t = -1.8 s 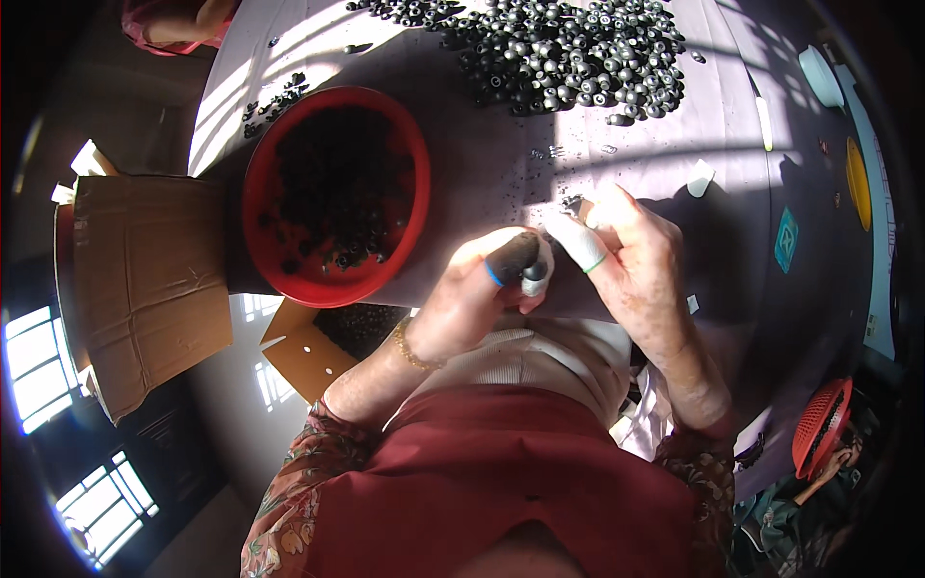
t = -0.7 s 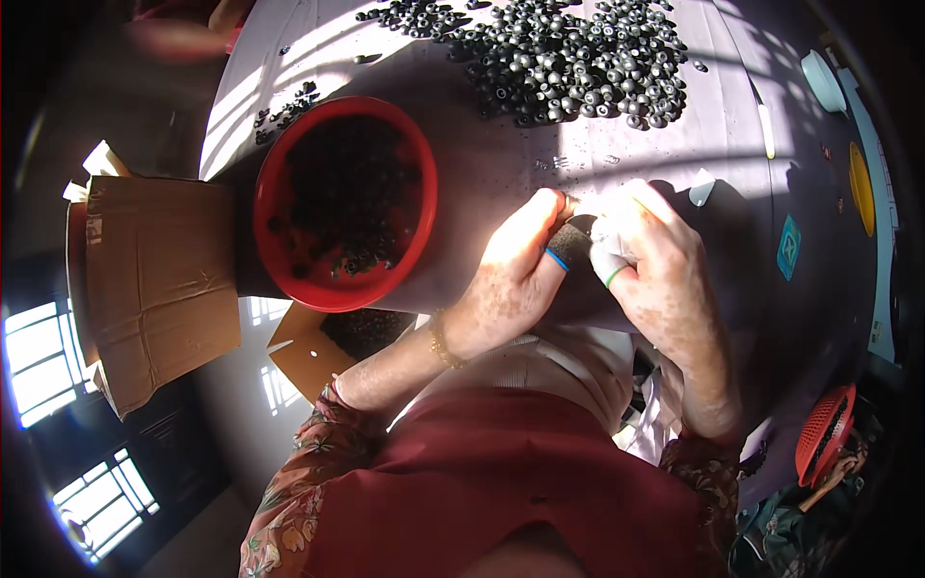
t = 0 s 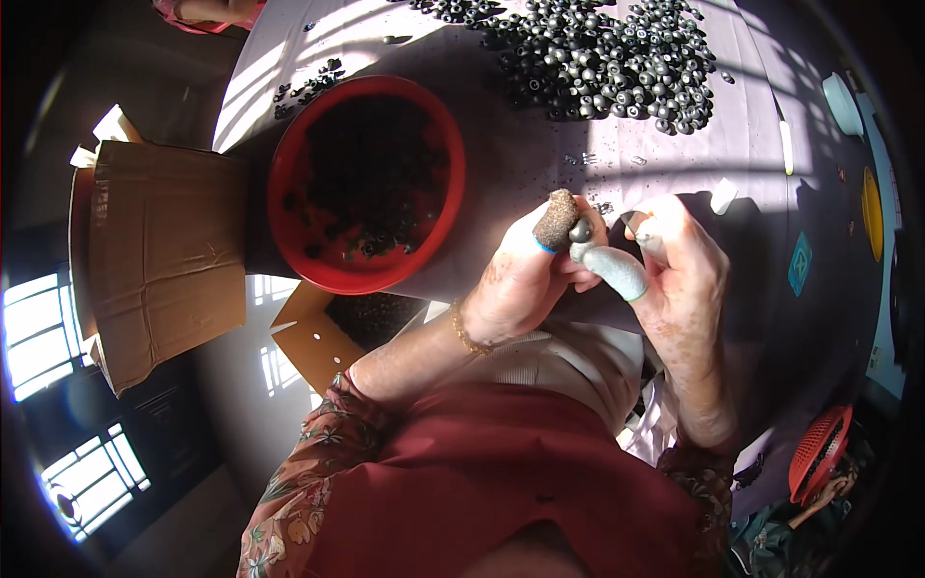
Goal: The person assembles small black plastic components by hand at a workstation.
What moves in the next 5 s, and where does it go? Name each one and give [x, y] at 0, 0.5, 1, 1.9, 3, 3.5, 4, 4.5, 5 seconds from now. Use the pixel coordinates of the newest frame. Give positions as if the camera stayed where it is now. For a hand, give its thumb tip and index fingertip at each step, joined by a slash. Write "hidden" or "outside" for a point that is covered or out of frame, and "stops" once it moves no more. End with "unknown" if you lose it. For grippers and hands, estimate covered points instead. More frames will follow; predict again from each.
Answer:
small trimming knife: [636, 231] [609, 238] [608, 240] [650, 249] [658, 110] [648, 247] [628, 259] [609, 248] [602, 244]
black plastic bead: hidden hidden hidden hidden hidden [593, 221] [584, 242] [585, 249] [584, 251]
left hand: [562, 203]/[598, 244] [563, 214]/[599, 218] [569, 214]/[600, 224] [563, 207]/[581, 265] [353, 183]/[370, 161] [573, 231]/[600, 215] [559, 229]/[586, 233] [557, 229]/[593, 225] [557, 231]/[595, 224]
right hand: [591, 254]/[635, 213] [557, 261]/[619, 240] [565, 258]/[617, 216] [610, 250]/[625, 233] [664, 142]/[657, 129] [589, 242]/[610, 221] [573, 263]/[594, 225] [558, 262]/[609, 232] [552, 272]/[603, 233]

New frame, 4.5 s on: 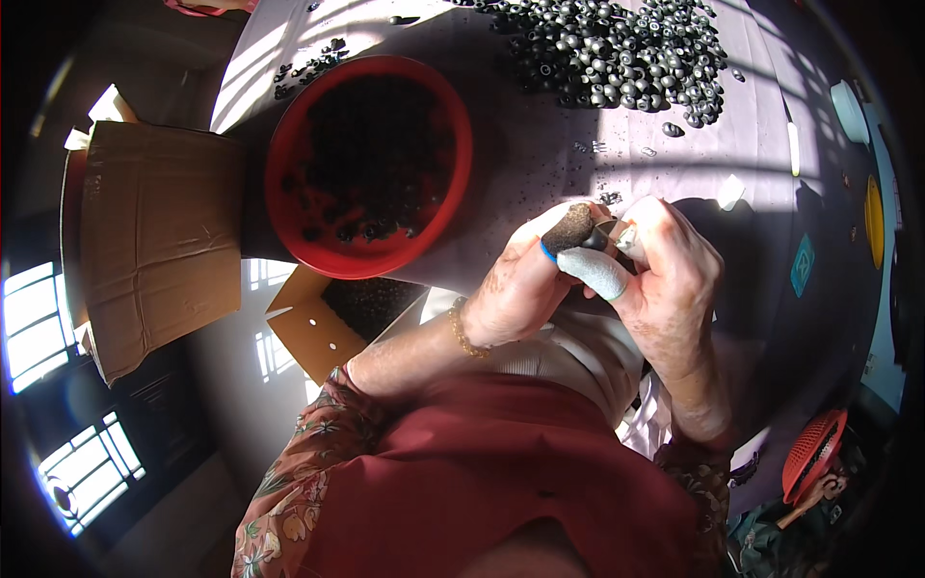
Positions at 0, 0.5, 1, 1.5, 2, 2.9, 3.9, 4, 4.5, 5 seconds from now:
small trimming knife: [622, 238] [614, 234] [612, 246] [618, 246] [624, 246] [674, 117] [639, 209] [631, 225] [603, 220] [601, 225]
black plastic bead: [596, 238] [594, 240] [592, 250] [586, 263] [564, 252] hidden hidden hidden hidden hidden
black plastic bead: [672, 129] [672, 129] [672, 129] [672, 129] [672, 129] [666, 138] [565, 202] [575, 209] [585, 225] [586, 228]
left hand: [568, 217]/[605, 214] [568, 219]/[606, 214] [581, 223]/[613, 237] [582, 225]/[591, 274] [556, 214]/[583, 264] [484, 200]/[498, 176] [549, 191]/[578, 205] [555, 197]/[583, 211] [565, 209]/[596, 210] [565, 216]/[595, 212]
right hand: [568, 250]/[621, 222] [562, 260]/[615, 223] [563, 270]/[614, 219] [583, 294]/[634, 268] [581, 248]/[609, 234] [673, 158]/[671, 140] [576, 253]/[603, 190] [580, 247]/[620, 195] [562, 242]/[616, 233] [562, 245]/[613, 237]

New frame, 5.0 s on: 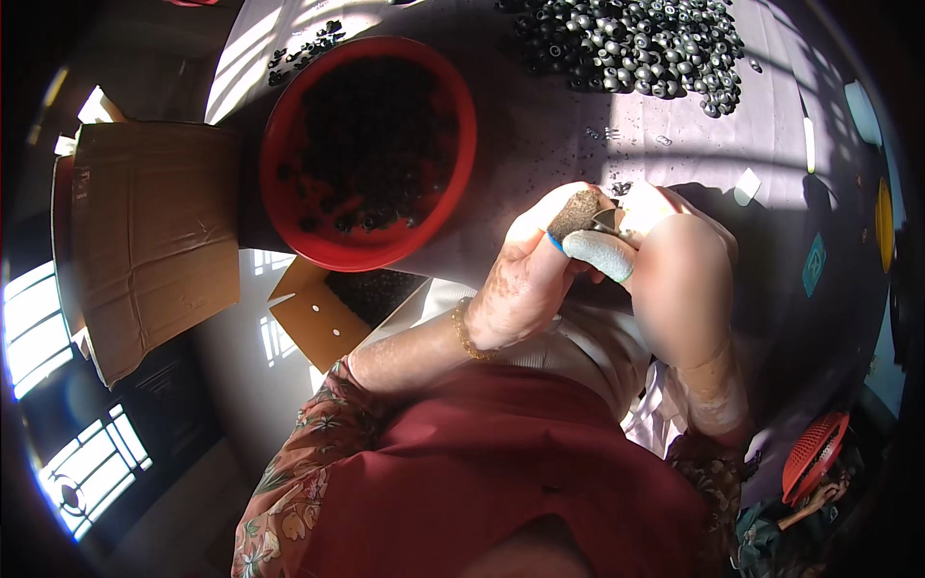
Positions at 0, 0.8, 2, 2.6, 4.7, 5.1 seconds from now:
small trimming knife: [616, 220] [650, 223] [594, 196] [570, 203] hidden [684, 109]
black plastic bead: [601, 225] [593, 219] [532, 206] [530, 222] hidden hidden
left hand: [578, 209]/[609, 204] [576, 185]/[605, 228] [525, 175]/[556, 193] [539, 196]/[560, 204] [480, 185]/[495, 161] [571, 199]/[585, 188]
right hand: [574, 240]/[627, 231] [606, 221]/[624, 227] [548, 234]/[608, 210] [521, 235]/[599, 220] [712, 126]/[704, 110] [681, 147]/[679, 134]

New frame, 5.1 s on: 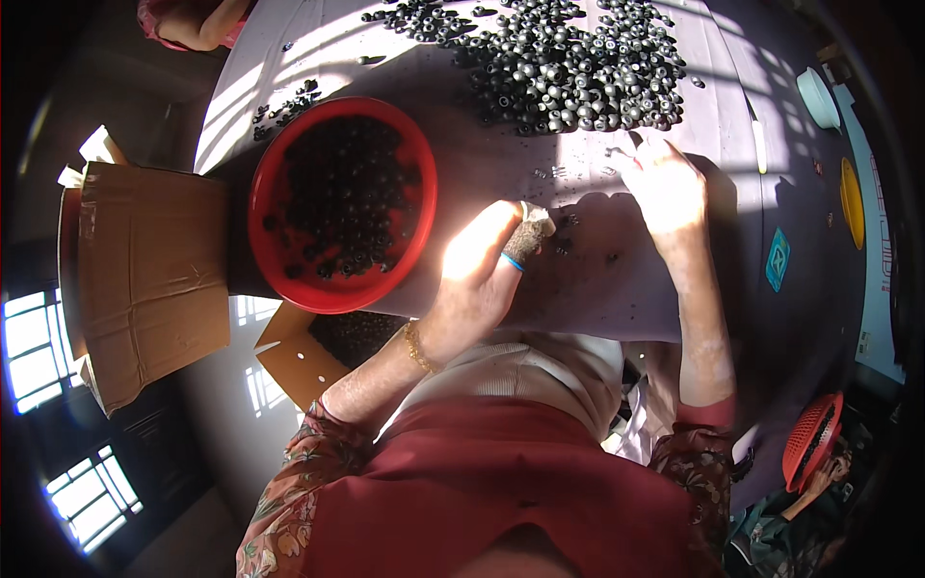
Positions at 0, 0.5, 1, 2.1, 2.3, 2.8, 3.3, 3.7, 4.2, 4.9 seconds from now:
small trimming knife: [634, 140] [601, 242] [565, 239] [564, 233] [564, 236] [586, 269] hidden hidden hidden [608, 231]
left hand: [529, 236]/[542, 225] [534, 211]/[566, 233] [538, 227]/[564, 234] [541, 234]/[553, 232] [540, 238]/[555, 235] [531, 229]/[560, 254] [520, 225]/[544, 255] [327, 211]/[325, 190] [353, 211]/[357, 192] [539, 221]/[561, 235]
right hand: [634, 176]/[631, 164] [555, 242]/[564, 226] [527, 261]/[586, 253] [532, 251]/[583, 246] [530, 254]/[582, 247] [535, 296]/[555, 247] [541, 257]/[565, 236] [644, 149]/[643, 140] [660, 136]/[654, 116] [564, 236]/[574, 207]

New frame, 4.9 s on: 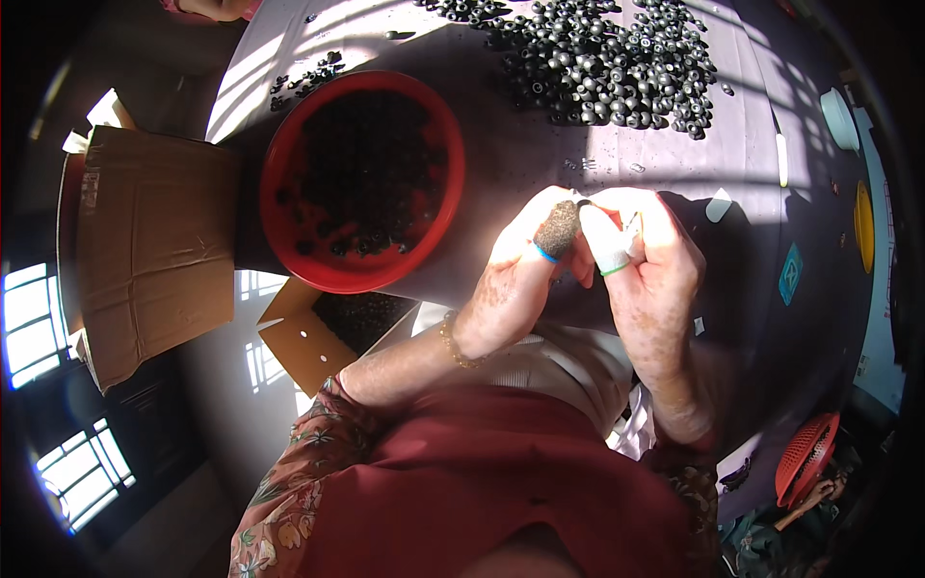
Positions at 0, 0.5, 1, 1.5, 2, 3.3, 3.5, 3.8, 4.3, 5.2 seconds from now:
small trimming knife: [632, 227] [609, 226] [584, 224] [582, 230] [579, 238] [562, 236] [559, 245] [556, 244] [549, 247] [583, 228]
black plastic bead: [581, 205] [568, 213] [572, 232] [572, 241] [568, 247] [554, 233] [552, 225] [554, 229] [547, 235] [533, 237]
left hand: [564, 212]/[584, 228] [545, 201]/[577, 213] [557, 224]/[575, 214] [553, 230]/[575, 226] [545, 236]/[575, 242] [545, 203]/[572, 235] [537, 195]/[565, 221] [536, 202]/[562, 224] [531, 204]/[557, 222] [516, 216]/[552, 237]
right hand: [587, 229]/[600, 201] [575, 237]/[595, 209] [535, 249]/[592, 239] [538, 260]/[595, 243] [534, 264]/[599, 248] [557, 264]/[567, 215] [555, 263]/[572, 212] [551, 261]/[574, 210] [546, 262]/[566, 217] [577, 240]/[591, 211]

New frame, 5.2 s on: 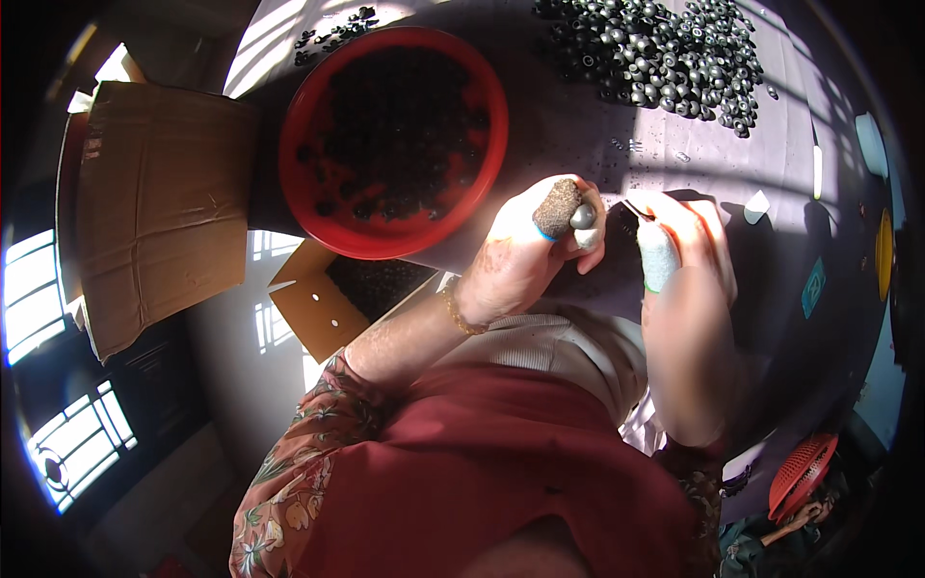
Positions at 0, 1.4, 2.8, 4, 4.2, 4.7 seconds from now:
small trimming knife: [636, 212] hidden [612, 212] [611, 188] [693, 198] [622, 202]
left hand: [567, 191]/[601, 218] [414, 156]/[418, 112] [588, 173]/[619, 201] [579, 185]/[613, 187] [574, 213]/[620, 174] [567, 172]/[606, 172]
right hand: [629, 224]/[647, 196] [703, 122]/[702, 119] [602, 239]/[638, 194] [617, 201]/[639, 167] [670, 200]/[681, 169] [594, 221]/[623, 222]

